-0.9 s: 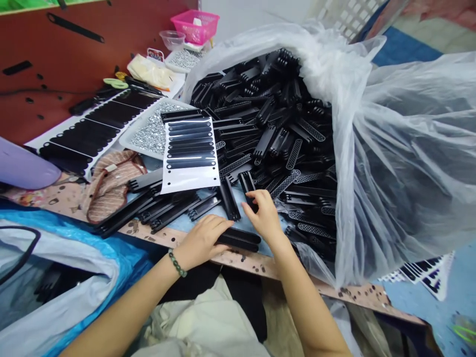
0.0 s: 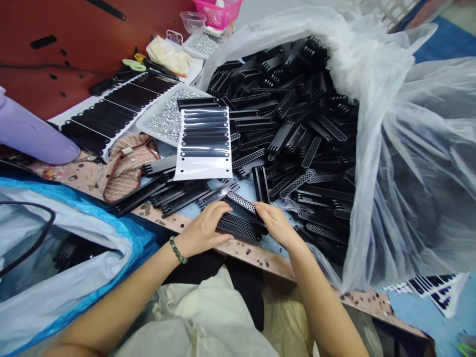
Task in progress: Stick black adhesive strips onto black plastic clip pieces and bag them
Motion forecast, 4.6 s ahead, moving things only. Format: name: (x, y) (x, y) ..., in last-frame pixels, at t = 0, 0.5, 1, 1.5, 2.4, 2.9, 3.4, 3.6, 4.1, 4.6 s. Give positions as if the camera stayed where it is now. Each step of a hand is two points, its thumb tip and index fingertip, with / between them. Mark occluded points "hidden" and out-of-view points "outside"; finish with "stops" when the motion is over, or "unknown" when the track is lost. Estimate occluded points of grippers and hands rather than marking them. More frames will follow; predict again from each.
black plastic clip piece: (245, 206) (249, 207) (243, 217) (243, 217) (243, 217) (240, 216) (242, 216) stops
black plastic clip piece: (261, 186) (261, 186) (262, 182) (265, 198) (251, 196) (245, 197) (246, 202) (250, 201) stops
black plastic clip piece: (217, 194) (217, 194) (221, 193) (225, 193) (240, 207) (239, 207) (244, 209) stops
left hand: (231, 235)/(233, 211) (230, 228)/(229, 204) (213, 212)/(222, 203) (211, 198)/(212, 197) (236, 199)/(234, 205) (231, 232)/(223, 191) (236, 223)/(228, 186) (235, 220)/(229, 186) (210, 232)/(223, 222) (240, 211)/(250, 200)
right hand: (257, 206)/(245, 206) (258, 216)/(252, 200) (260, 193)/(263, 176) (274, 201)/(267, 193) (258, 199)/(250, 189) (247, 202)/(240, 200) (262, 222)/(272, 201) (271, 223)/(275, 205) (281, 214)/(275, 212) (283, 215)/(279, 216)

